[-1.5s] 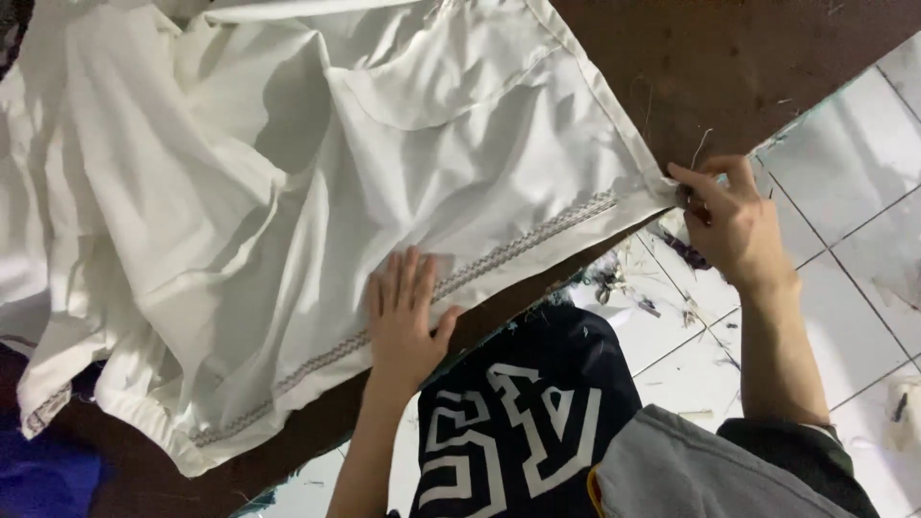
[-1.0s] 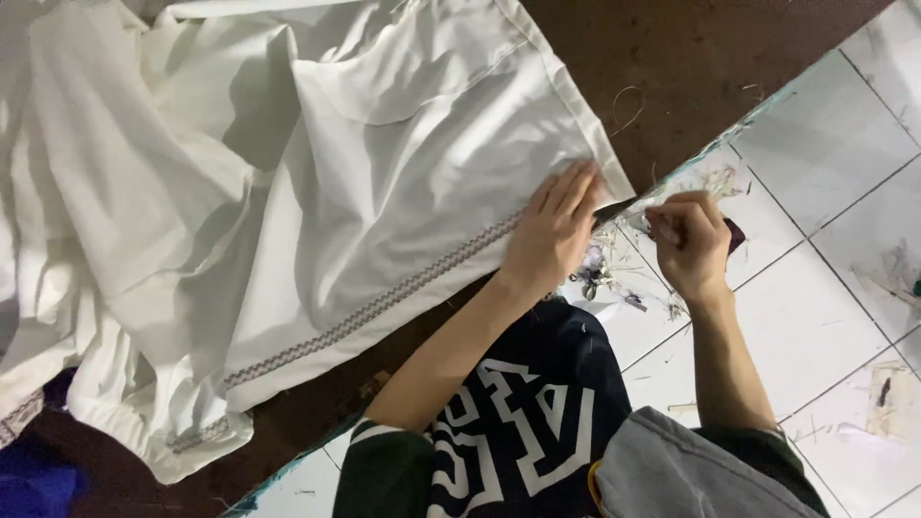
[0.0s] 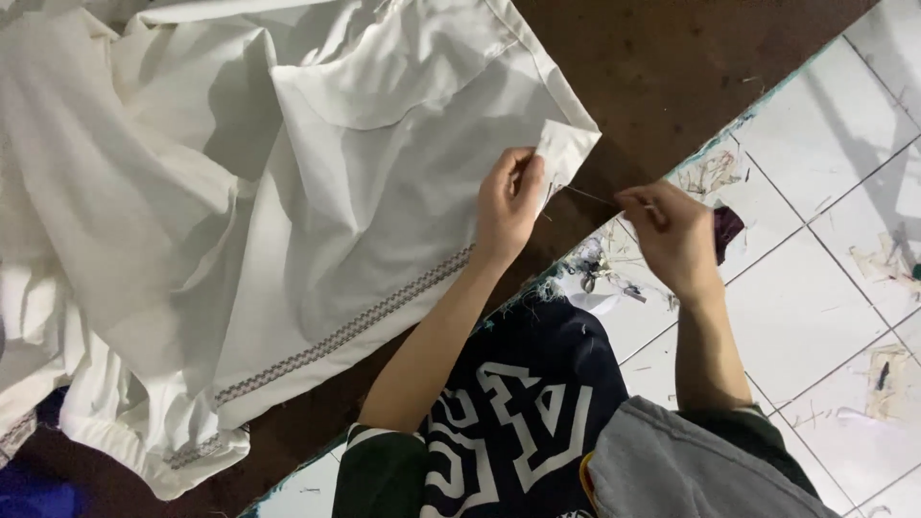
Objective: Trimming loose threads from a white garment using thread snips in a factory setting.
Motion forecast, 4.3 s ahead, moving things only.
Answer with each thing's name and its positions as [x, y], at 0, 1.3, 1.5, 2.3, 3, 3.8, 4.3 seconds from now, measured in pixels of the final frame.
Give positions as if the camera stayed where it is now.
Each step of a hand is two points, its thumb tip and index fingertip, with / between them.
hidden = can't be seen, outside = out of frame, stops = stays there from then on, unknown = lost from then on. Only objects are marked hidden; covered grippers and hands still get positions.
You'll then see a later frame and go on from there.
thread snips: [652, 213] [714, 204] [725, 189] [648, 93] [662, 142] [710, 164] [602, 153]
left hand: [539, 163]/[544, 164] [605, 196]/[611, 175] [577, 160]/[573, 154] [574, 141]/[580, 143] [568, 122]/[572, 133] [552, 124]/[564, 136] [557, 126]/[568, 141]
right hand: [622, 200]/[620, 194] [681, 212]/[664, 211] [692, 194]/[675, 191] [616, 82]/[616, 70] [644, 121]/[647, 121] [686, 158]/[703, 171] [581, 165]/[606, 152]

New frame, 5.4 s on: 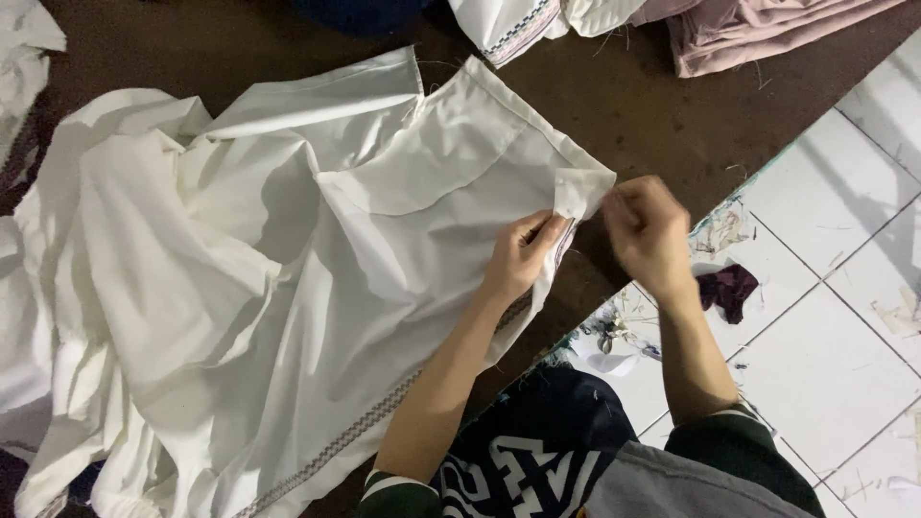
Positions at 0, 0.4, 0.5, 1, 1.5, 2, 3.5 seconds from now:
thread snips: [630, 216] [681, 224] [610, 234] [589, 224] [590, 233] [590, 277] [630, 232]
left hand: [561, 216]/[572, 223] [541, 204]/[544, 226] [532, 208]/[544, 209] [537, 211]/[547, 210] [538, 212]/[547, 211] [529, 204]/[544, 206] [535, 205]/[545, 218]
right hand: [608, 202]/[608, 200] [652, 230]/[677, 218] [585, 256]/[610, 223] [577, 226]/[590, 211] [579, 241]/[594, 223] [577, 300]/[581, 264] [607, 227]/[605, 234]

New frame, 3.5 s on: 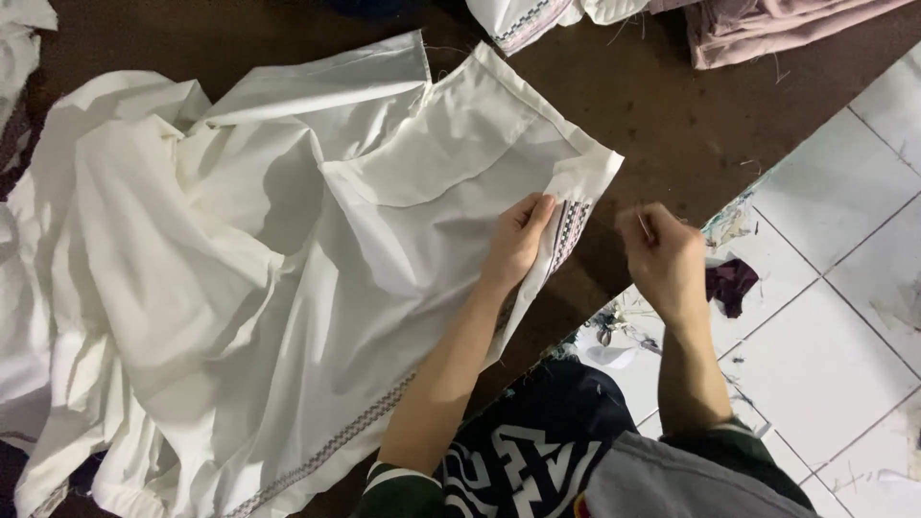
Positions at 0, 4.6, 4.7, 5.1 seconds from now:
white garment with zigzag trim: [308, 278] [348, 285] [354, 284] [332, 294]
left hand: [547, 198]/[557, 212] outside outside outside

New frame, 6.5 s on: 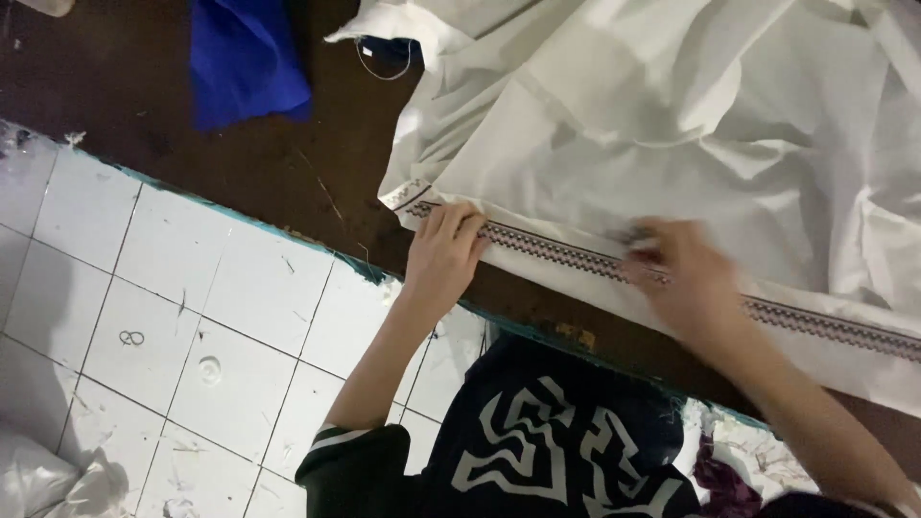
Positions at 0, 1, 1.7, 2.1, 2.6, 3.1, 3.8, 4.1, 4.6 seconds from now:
white garment with zigzag trim: [719, 144] [721, 144] [720, 139] [721, 140] [715, 141] [721, 139] [711, 137] [711, 137] [701, 139]
thread snips: [640, 240] [537, 244] [528, 219] [529, 232] [506, 231] [505, 235] [519, 232] [523, 205] [510, 238]
left hand: [488, 238]/[483, 222] [473, 215]/[474, 220] [487, 225]/[474, 224] [474, 221]/[471, 223] [468, 219]/[467, 226] [466, 218]/[467, 225] [369, 242]/[371, 238] [342, 263]/[310, 250] [473, 227]/[474, 226]
right hand: [629, 267]/[641, 234] [528, 256]/[538, 232] [520, 235]/[530, 208] [520, 242]/[525, 213] [507, 249]/[516, 227] [499, 249]/[513, 231] [504, 245]/[514, 222] [515, 217]/[521, 197] [510, 254]/[521, 232]

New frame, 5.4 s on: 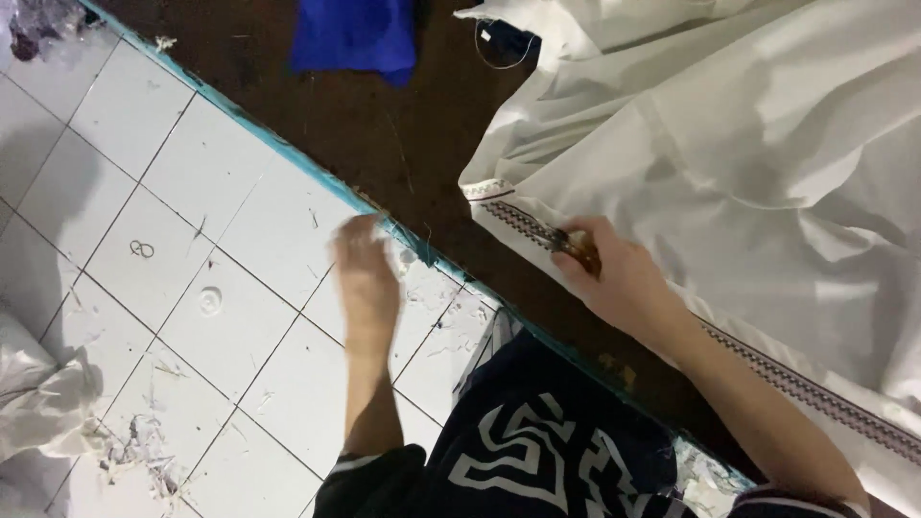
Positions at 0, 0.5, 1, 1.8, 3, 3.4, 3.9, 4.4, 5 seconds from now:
white garment with zigzag trim: [784, 204] [806, 211] [795, 213] [786, 202] [782, 210] [782, 210] [785, 210] [786, 214] [794, 215]
thread snips: [574, 249] [583, 220] [579, 227] [531, 228] [533, 214] [579, 218] [546, 249] [568, 243] [601, 245]
left hand: [362, 240]/[361, 220] [474, 178]/[477, 180] [370, 171]/[369, 188] [474, 184]/[474, 185] [374, 208]/[377, 203] [509, 242]/[489, 231] [503, 225]/[504, 226] [514, 230]/[514, 229] [532, 230]/[538, 225]
right hand: [555, 260]/[569, 236] [568, 227]/[565, 219] [566, 232]/[564, 220] [527, 242]/[545, 223] [525, 227]/[537, 222] [566, 229]/[564, 219] [541, 259]/[559, 252] [553, 255]/[572, 249] [586, 255]/[599, 243]

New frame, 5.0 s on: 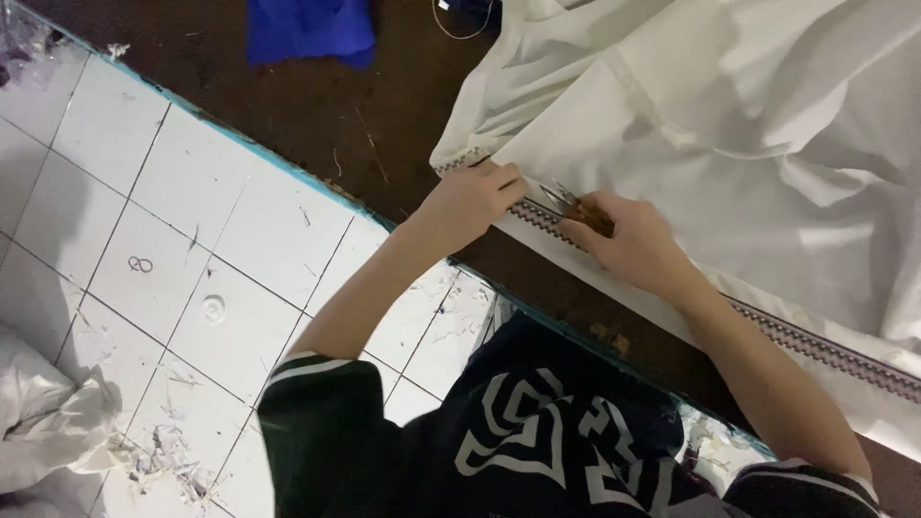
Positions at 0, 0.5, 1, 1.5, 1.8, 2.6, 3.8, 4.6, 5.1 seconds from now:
white garment with zigzag trim: [774, 155] [774, 155] [749, 155] [763, 147] [767, 151] [758, 150] [759, 154] [765, 156] [778, 152]
thread snips: [578, 209] [575, 222] [558, 220] [547, 216] [514, 203] [510, 196] [524, 180] [516, 190] [510, 192]
left hand: [509, 201]/[513, 194] [474, 192]/[478, 191] [390, 212]/[395, 197] [476, 182]/[469, 175] [468, 177]/[467, 174] [461, 172]/[465, 177] [473, 178]/[469, 180] [482, 178]/[482, 176] [466, 179]/[470, 174]
right hand: [563, 220]/[577, 207] [555, 236]/[570, 218] [537, 228]/[555, 209] [530, 226]/[548, 201] [511, 220]/[527, 183] [510, 204]/[519, 189] [519, 190]/[523, 176] [515, 204]/[523, 181] [513, 204]/[521, 186]

